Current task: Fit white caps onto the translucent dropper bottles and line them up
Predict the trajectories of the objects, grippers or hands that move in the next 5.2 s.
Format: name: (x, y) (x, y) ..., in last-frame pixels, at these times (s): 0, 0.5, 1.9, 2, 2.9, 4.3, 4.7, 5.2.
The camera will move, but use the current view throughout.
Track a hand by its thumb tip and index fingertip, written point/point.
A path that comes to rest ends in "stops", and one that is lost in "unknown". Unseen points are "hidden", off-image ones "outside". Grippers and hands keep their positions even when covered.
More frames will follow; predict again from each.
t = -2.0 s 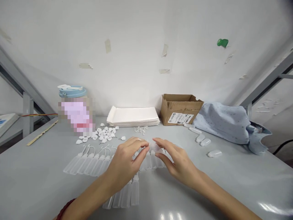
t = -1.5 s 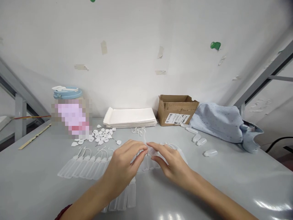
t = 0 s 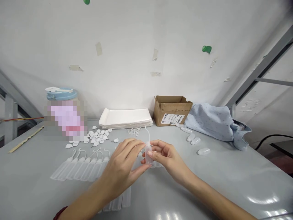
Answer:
translucent dropper bottle: (148, 155) (147, 169) (135, 191) stops
white cap with thin strap: (148, 144) (146, 155) (135, 175) stops
left hand: (147, 160)/(148, 147) (146, 173)/(148, 161) (134, 198)/(138, 184) (135, 197)/(138, 184) (130, 201)/(135, 181) (136, 197)/(138, 181) stops
right hand: (148, 152)/(148, 147) (142, 165)/(147, 159) (136, 195)/(133, 179) (136, 195)/(133, 180) (136, 197)/(134, 180) (136, 204)/(132, 186) (136, 203)/(133, 187) (136, 202)/(134, 189)

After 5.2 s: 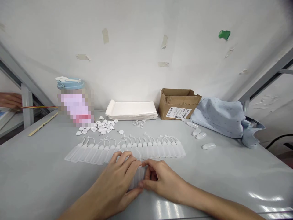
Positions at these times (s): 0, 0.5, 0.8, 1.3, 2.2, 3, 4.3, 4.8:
translucent dropper bottle: (186, 120) (186, 120) (186, 120) (186, 120) (186, 120) (189, 121) (160, 144) (158, 142)
white cap with thin strap: hidden hidden hidden hidden (137, 118) (137, 125) (150, 140) (152, 141)
left hand: (140, 182)/(143, 169) (138, 185)/(142, 171) (138, 182)/(137, 161) (133, 125)/(134, 127) (137, 118)/(137, 120) (137, 126)/(138, 128) (151, 140)/(151, 145) (154, 140)/(154, 141)
right hand: (140, 185)/(138, 174) (141, 187)/(140, 173) (143, 179)/(143, 171) (179, 123)/(184, 130) (205, 131)/(194, 129) (188, 124)/(186, 119) (157, 149)/(149, 140) (154, 148)/(151, 141)

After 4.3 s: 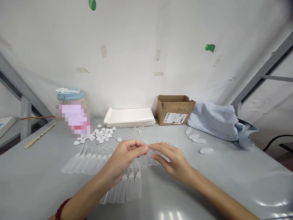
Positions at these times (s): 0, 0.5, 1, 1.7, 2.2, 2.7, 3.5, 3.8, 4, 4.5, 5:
translucent dropper bottle: (155, 151) (153, 150) (155, 157) (147, 185) (145, 183) stops
white cap with thin strap: (147, 147) (150, 148) (154, 147) (146, 173) stops
left hand: (149, 147)/(148, 152) (151, 147)/(151, 148) (155, 168)/(157, 152) (144, 191)/(147, 178) (145, 193)/(146, 178) (142, 203)/(144, 177) (115, 202)/(108, 200) (124, 199)/(121, 196) (125, 197)/(120, 194) (109, 204)/(99, 194) (113, 185)/(103, 178)
right hand: (154, 156)/(146, 147) (151, 155)/(148, 148) (152, 151)/(156, 151) (148, 183)/(149, 183) (147, 182)/(146, 179) (147, 181)/(146, 178) (146, 175)/(149, 178) (147, 180)/(149, 183) (147, 183)/(148, 184) (151, 176)/(152, 176) (169, 138)/(171, 144)

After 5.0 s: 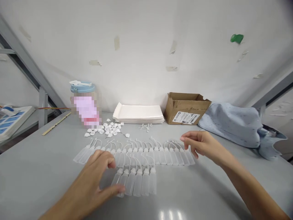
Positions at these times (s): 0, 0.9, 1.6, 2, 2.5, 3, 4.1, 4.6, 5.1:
translucent dropper bottle: (202, 132) (202, 132) (199, 132) (197, 128) (166, 149) (167, 148) (168, 150) (170, 168) (163, 180)
white cap with thin strap: hidden (140, 122) (135, 123) (143, 126) (161, 142) (160, 142) (166, 142) (167, 156) (161, 167)
left hand: (121, 179)/(112, 171) (140, 122)/(139, 122) (137, 121)/(135, 121) (145, 127)/(144, 127) (160, 140)/(160, 141) (160, 140)/(159, 143) (162, 150)/(167, 142) (166, 171)/(169, 158) (163, 190)/(163, 173)
right hand: (181, 137)/(182, 145) (201, 132)/(197, 129) (205, 134)/(195, 131) (195, 131)/(190, 127) (167, 153)/(162, 142) (168, 153)/(162, 140) (166, 152)/(164, 146) (166, 165)/(168, 163) (165, 185)/(161, 175)

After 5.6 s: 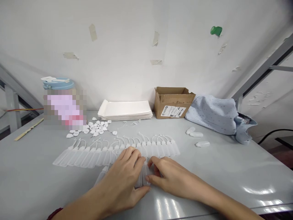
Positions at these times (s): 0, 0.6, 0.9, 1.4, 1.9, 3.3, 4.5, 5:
translucent dropper bottle: (146, 174) (148, 174) (149, 175) (149, 174) (151, 167) (153, 163) (146, 173) (146, 174)
white cap with thin strap: (146, 162) (147, 163) (147, 162) (148, 163) (151, 156) (153, 151) (146, 161) (146, 163)
left hand: (147, 185)/(146, 170) (144, 187)/(143, 166) (148, 190)/(146, 168) (146, 181)/(148, 170) (144, 165)/(148, 156) (143, 170)/(145, 145) (143, 179)/(147, 170) (144, 181)/(145, 173)
right hand: (149, 177)/(152, 175) (149, 179)/(151, 172) (151, 185)/(151, 171) (151, 183)/(152, 173) (153, 155)/(144, 156) (152, 155)/(151, 155) (148, 172)/(149, 173) (148, 171)/(148, 169)

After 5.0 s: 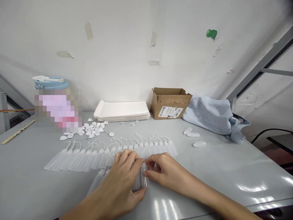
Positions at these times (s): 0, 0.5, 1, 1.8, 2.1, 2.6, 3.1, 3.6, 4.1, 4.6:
translucent dropper bottle: (200, 144) (200, 144) (200, 144) (200, 144) (200, 143) (171, 131) (143, 145) (144, 149) stops
white cap with thin strap: hidden hidden hidden hidden (124, 122) (137, 129) (141, 142) stops
left hand: (141, 183)/(142, 175) (141, 183)/(143, 175) (141, 185)/(146, 173) (119, 122)/(120, 123) (123, 122)/(123, 125) (137, 132)/(137, 133) (138, 140)/(140, 142) (143, 144)/(148, 142) (143, 145)/(146, 147) (143, 145)/(147, 147)
right hand: (146, 173)/(146, 171) (145, 173)/(147, 175) (146, 176)/(146, 177) (205, 138)/(199, 135) (206, 146)/(197, 142) (168, 133)/(167, 131) (148, 149)/(148, 145) (145, 155)/(145, 148) (142, 157)/(142, 152) (144, 157)/(142, 140)

